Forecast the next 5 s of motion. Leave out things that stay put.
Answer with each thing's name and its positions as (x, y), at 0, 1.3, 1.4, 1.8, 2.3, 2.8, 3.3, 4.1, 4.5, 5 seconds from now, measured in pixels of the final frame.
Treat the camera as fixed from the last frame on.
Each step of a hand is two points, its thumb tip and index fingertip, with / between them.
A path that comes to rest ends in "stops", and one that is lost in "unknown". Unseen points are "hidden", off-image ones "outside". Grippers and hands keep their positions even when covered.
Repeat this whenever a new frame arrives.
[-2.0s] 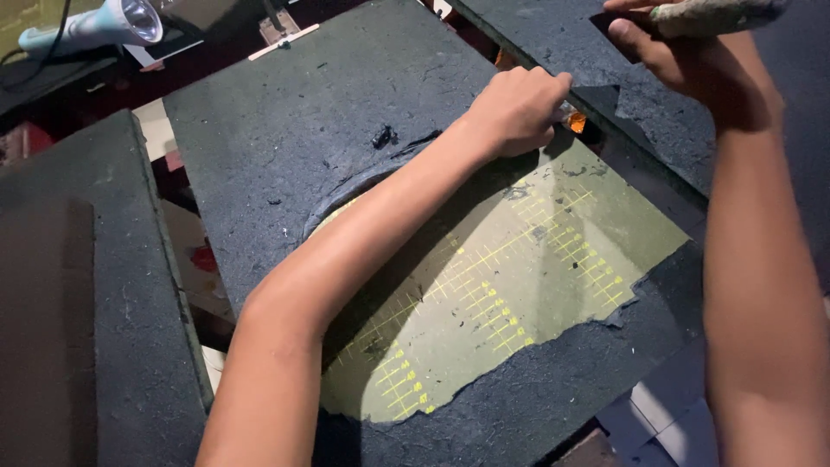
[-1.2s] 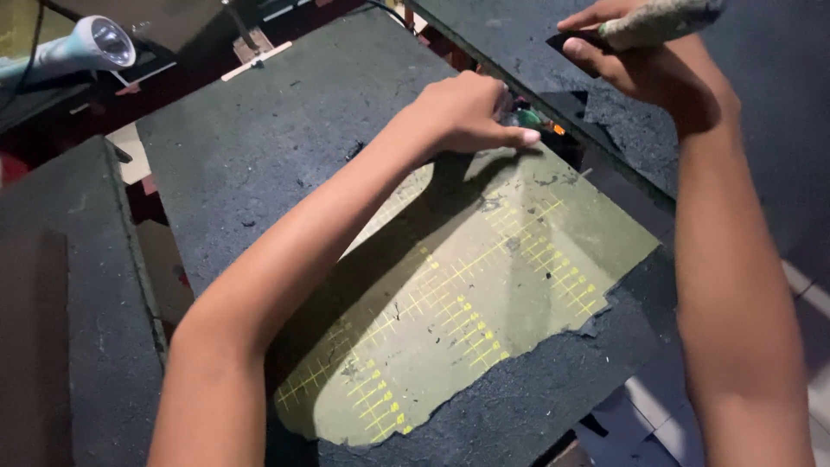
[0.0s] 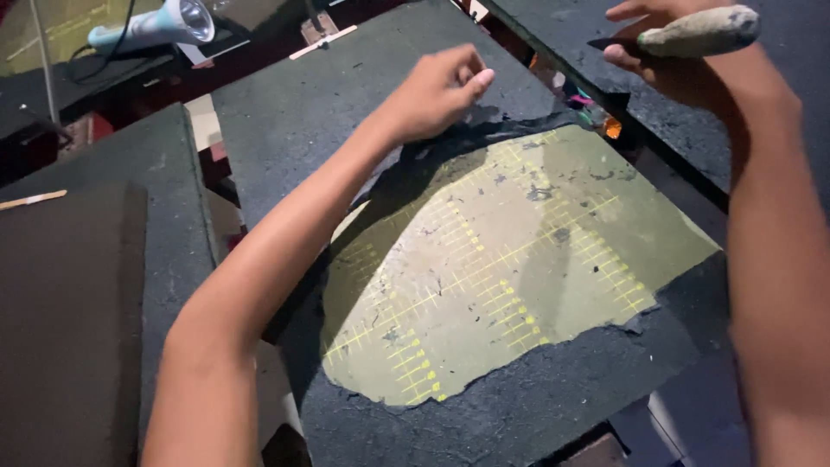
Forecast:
paint-crusted putty scraper with green handle: (664, 39) hidden hidden (478, 213) (452, 251) (452, 259) (519, 220) (490, 233) (526, 225) (509, 237)
left hand: (490, 75)/(478, 84) (343, 208)/(360, 152) (334, 198)/(352, 151) (367, 231)/(366, 221) (452, 361)/(426, 357) (446, 366)/(424, 346) (448, 375)/(447, 344) (452, 367)/(443, 341) (454, 370)/(448, 344) (453, 370)/(449, 344)

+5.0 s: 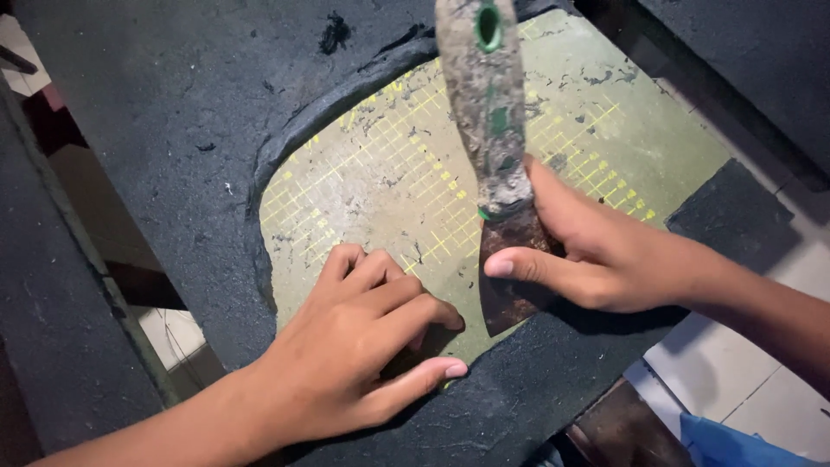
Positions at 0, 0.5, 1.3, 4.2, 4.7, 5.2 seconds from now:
paint-crusted putty scraper with green handle: (503, 179) (611, 139) (590, 144) (554, 134) (551, 133) (573, 145)
right hand: (494, 264)/(490, 204) (564, 226)/(562, 192) (560, 233)/(553, 203) (530, 229)/(534, 103) (530, 230)/(527, 132) (545, 224)/(525, 154)

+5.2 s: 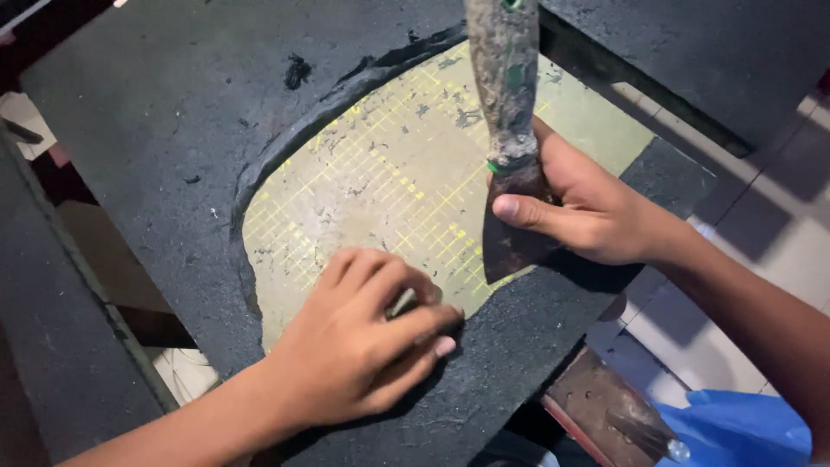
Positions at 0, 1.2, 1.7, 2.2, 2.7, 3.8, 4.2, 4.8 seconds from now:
paint-crusted putty scraper with green handle: (512, 137) (540, 120) (592, 85) (602, 94) (599, 101) (617, 92) (660, 66) (511, 141)
left hand: (450, 345)/(455, 315) (444, 366)/(455, 326) (439, 368)/(452, 331) (444, 360)/(455, 332) (445, 354)/(454, 325) (445, 351)/(456, 324) (446, 353)/(452, 326) (436, 355)/(446, 332)
right hand: (498, 206)/(477, 151) (525, 192)/(524, 174) (563, 157)/(568, 146) (572, 169)/(580, 134) (589, 156)/(581, 119) (589, 164)/(593, 133) (609, 139)/(625, 116) (498, 215)/(481, 163)

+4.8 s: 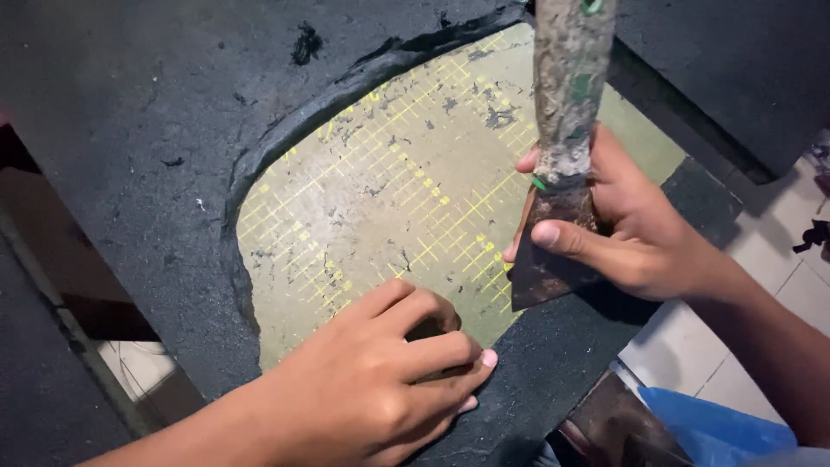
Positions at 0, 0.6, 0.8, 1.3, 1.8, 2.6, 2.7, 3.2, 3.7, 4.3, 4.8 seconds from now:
paint-crusted putty scraper with green handle: (563, 153) (550, 162) (578, 142) (570, 155) (571, 160) (553, 160) (548, 163) (561, 152) (550, 161) (552, 162) (589, 149)
right hand: (541, 234)/(523, 174) (538, 239)/(521, 194) (549, 213)/(536, 167) (548, 226)/(539, 166) (549, 229)/(534, 180) (540, 227)/(519, 163) (537, 229)/(511, 166) (546, 214)/(523, 154) (538, 225)/(514, 171) (548, 224)/(520, 172) (565, 214)/(549, 158)

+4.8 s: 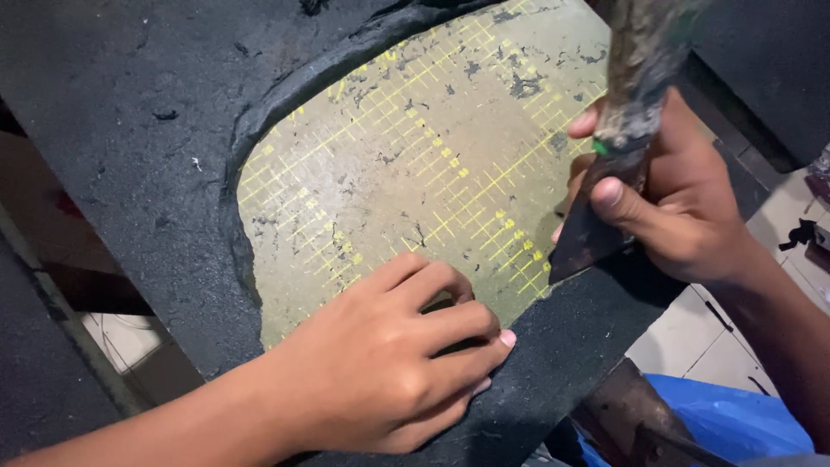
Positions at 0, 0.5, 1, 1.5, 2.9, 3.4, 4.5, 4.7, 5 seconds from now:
paint-crusted putty scraper with green handle: (628, 122) (604, 136) (661, 109) (613, 126) (638, 129) (622, 130) (621, 129) (618, 128) (636, 108)
right hand: (595, 192)/(581, 131) (580, 204)/(573, 140) (619, 178)/(604, 123) (588, 191)/(570, 136) (604, 192)/(591, 139) (601, 194)/(580, 141) (595, 191)/(575, 143) (596, 189)/(571, 144) (613, 159)/(596, 112)

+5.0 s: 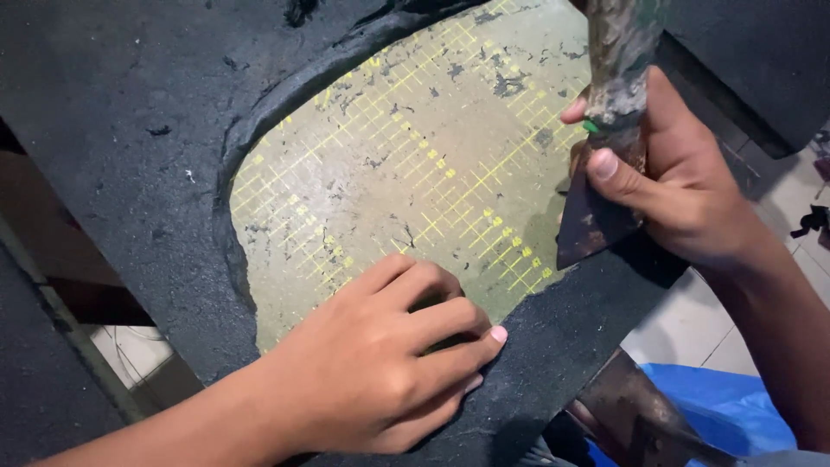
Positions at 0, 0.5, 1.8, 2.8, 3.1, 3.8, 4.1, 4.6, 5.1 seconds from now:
paint-crusted putty scraper with green handle: (616, 101) (609, 121) (536, 137) (495, 167) (488, 173) (514, 156) (570, 112) (541, 143) (533, 148)
left hand: (480, 371)/(490, 347) (482, 366)/(491, 341) (476, 379)/(486, 341) (477, 361)/(471, 296) (475, 368)/(476, 297) (470, 371)/(475, 295) (471, 371)/(483, 327) (468, 365)/(484, 333) (469, 367)/(486, 335)
right hand: (596, 153)/(578, 108) (587, 187)/(561, 133) (498, 259)/(497, 156) (488, 287)/(441, 164) (483, 290)/(435, 164) (493, 275)/(480, 198) (523, 239)/(528, 152) (508, 262)/(505, 173) (509, 272)/(507, 195)

